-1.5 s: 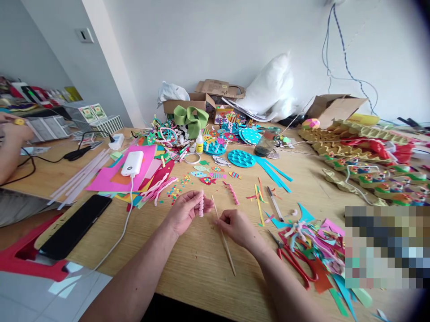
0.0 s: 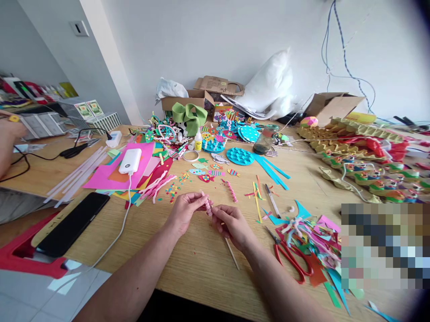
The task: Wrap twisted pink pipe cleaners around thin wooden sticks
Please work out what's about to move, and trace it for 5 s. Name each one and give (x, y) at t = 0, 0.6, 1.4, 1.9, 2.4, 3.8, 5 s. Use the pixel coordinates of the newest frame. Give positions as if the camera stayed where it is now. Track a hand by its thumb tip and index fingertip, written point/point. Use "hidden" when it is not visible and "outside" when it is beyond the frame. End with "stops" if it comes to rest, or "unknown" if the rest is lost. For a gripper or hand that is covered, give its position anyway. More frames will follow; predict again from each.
coiled pink pipe cleaner: (209, 207) (207, 207) (206, 207) (206, 207) (206, 207) (205, 209) (208, 222)
left hand: (210, 199)/(210, 201) (210, 198)/(210, 200) (210, 199)/(211, 201) (207, 197)/(208, 203) (206, 195)/(207, 200) (207, 198)/(209, 202) (220, 211)/(219, 217)
right hand: (211, 207)/(211, 217) (210, 211)/(209, 218) (208, 215)/(209, 220) (208, 217)/(209, 220) (208, 218)/(210, 222) (203, 219)/(212, 227) (219, 202)/(220, 207)

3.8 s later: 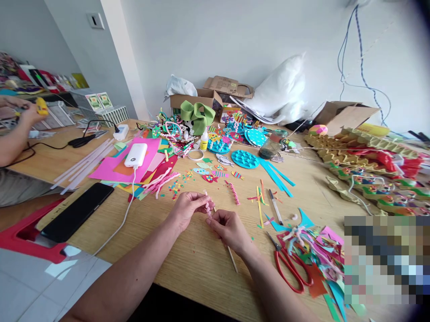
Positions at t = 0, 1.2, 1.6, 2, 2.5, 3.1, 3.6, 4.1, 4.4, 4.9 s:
coiled pink pipe cleaner: (208, 208) (210, 222) (210, 220) (212, 219) (212, 219) (207, 201) (210, 195) (210, 200) (210, 205) (207, 205)
left hand: (211, 197)/(212, 202) (223, 212)/(221, 218) (224, 211)/(221, 215) (224, 213)/(221, 218) (224, 214)/(219, 219) (206, 192)/(202, 194) (217, 203)/(216, 205) (214, 198)/(214, 198) (208, 191)/(209, 195) (205, 190)/(205, 195)
right hand: (205, 219)/(213, 227) (223, 203)/(223, 208) (220, 204)/(223, 213) (220, 205)/(225, 217) (219, 204)/(223, 216) (213, 209)/(211, 215) (215, 207)/(216, 217) (214, 211)/(217, 218) (213, 213)/(215, 219) (213, 215)/(215, 219)

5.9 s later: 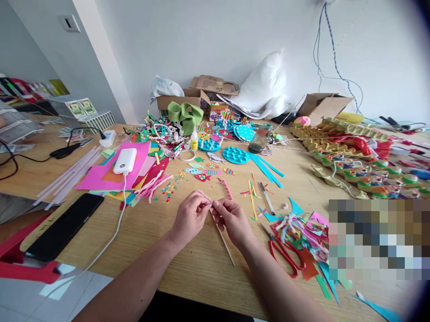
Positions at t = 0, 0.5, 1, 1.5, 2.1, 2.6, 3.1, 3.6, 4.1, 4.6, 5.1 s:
coiled pink pipe cleaner: (206, 199) (211, 194) (210, 205) (210, 208) (213, 206) (220, 218) (221, 223) (219, 224) (215, 210) (214, 209) (212, 206)
left hand: (209, 204)/(210, 207) (207, 203)/(209, 205) (212, 206)/(210, 208) (211, 205)/(209, 211) (212, 205)/(212, 205) (208, 209)/(214, 208) (207, 209)/(207, 216) (207, 207)/(209, 212) (209, 206)/(215, 203) (210, 207)/(217, 207) (208, 205)/(215, 204)
right hand: (213, 201)/(214, 213) (211, 204)/(210, 212) (216, 205)/(209, 204) (214, 208)/(211, 210) (214, 206)/(214, 209) (212, 206)/(214, 210) (211, 209)/(214, 213) (211, 207)/(213, 212) (215, 204)/(214, 208) (215, 207)/(213, 208) (214, 204)/(211, 206)

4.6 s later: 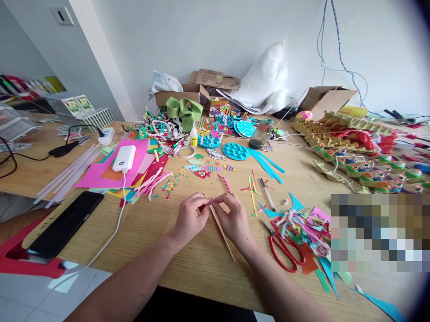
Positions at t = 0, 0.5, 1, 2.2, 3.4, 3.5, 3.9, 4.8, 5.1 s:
coiled pink pipe cleaner: (214, 206) (212, 203) (213, 203) (212, 202) (225, 194) (225, 195) (220, 197) (220, 189) (222, 194)
left hand: (209, 204)/(217, 204) (207, 202)/(215, 200) (208, 201)/(215, 200) (212, 200)/(208, 204) (211, 200)/(211, 201) (212, 201)/(212, 202) (211, 202)/(210, 206) (216, 206)/(216, 206) (217, 208)/(217, 208)
right hand: (215, 204)/(212, 205) (213, 201)/(210, 203) (214, 200)/(211, 203) (213, 203)/(208, 203) (215, 197)/(214, 199) (214, 198)/(212, 199) (212, 201)/(210, 206) (212, 200)/(215, 204) (225, 190)/(220, 192)

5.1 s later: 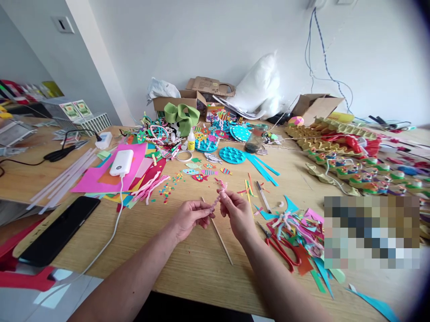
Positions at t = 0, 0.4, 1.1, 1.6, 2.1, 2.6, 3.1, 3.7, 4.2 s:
coiled pink pipe cleaner: (219, 197) (213, 205) (207, 218) (204, 218) (206, 215) (206, 213) (202, 211) (198, 205) (228, 183)
left hand: (215, 211)/(214, 211) (214, 207)/(213, 211) (216, 208)/(215, 211) (213, 206)/(212, 213) (212, 205)/(212, 212) (213, 206)/(211, 213) (206, 199)/(206, 201) (198, 193)/(197, 196) (197, 191)/(197, 189)
right hand: (222, 193)/(217, 195) (212, 200)/(211, 206) (213, 198)/(213, 205) (212, 200)/(213, 209) (213, 198)/(213, 208) (213, 198)/(212, 208) (212, 199)/(212, 206) (203, 213)/(204, 218) (232, 190)/(232, 195)

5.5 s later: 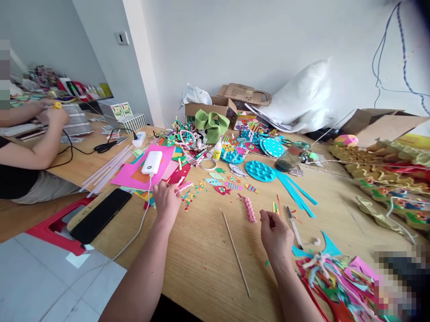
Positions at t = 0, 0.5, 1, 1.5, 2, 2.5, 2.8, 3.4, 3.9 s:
thin wooden stick: (236, 252) (236, 252) (236, 252) (251, 226) (264, 222) (278, 242) (249, 234) (253, 219) (253, 220)
pale pink pipe cleaner: (181, 185) (182, 186) (195, 190) (211, 199) (221, 217) (229, 236) (246, 236) (268, 246) (271, 248)
left hand: (178, 192)/(179, 191) (176, 191)/(179, 191) (199, 191)/(194, 192) (213, 205)/(206, 197) (227, 219)/(229, 224) (238, 238)/(233, 244) (229, 224)/(228, 229) (227, 224)/(224, 226) (227, 226)/(222, 225)
right hand: (263, 212)/(260, 217) (260, 214)/(256, 218) (232, 239)/(234, 240) (253, 218)/(250, 218) (258, 222)/(255, 219) (248, 219)/(242, 215) (270, 217)/(265, 219) (288, 216)/(281, 214) (293, 216)/(284, 214)

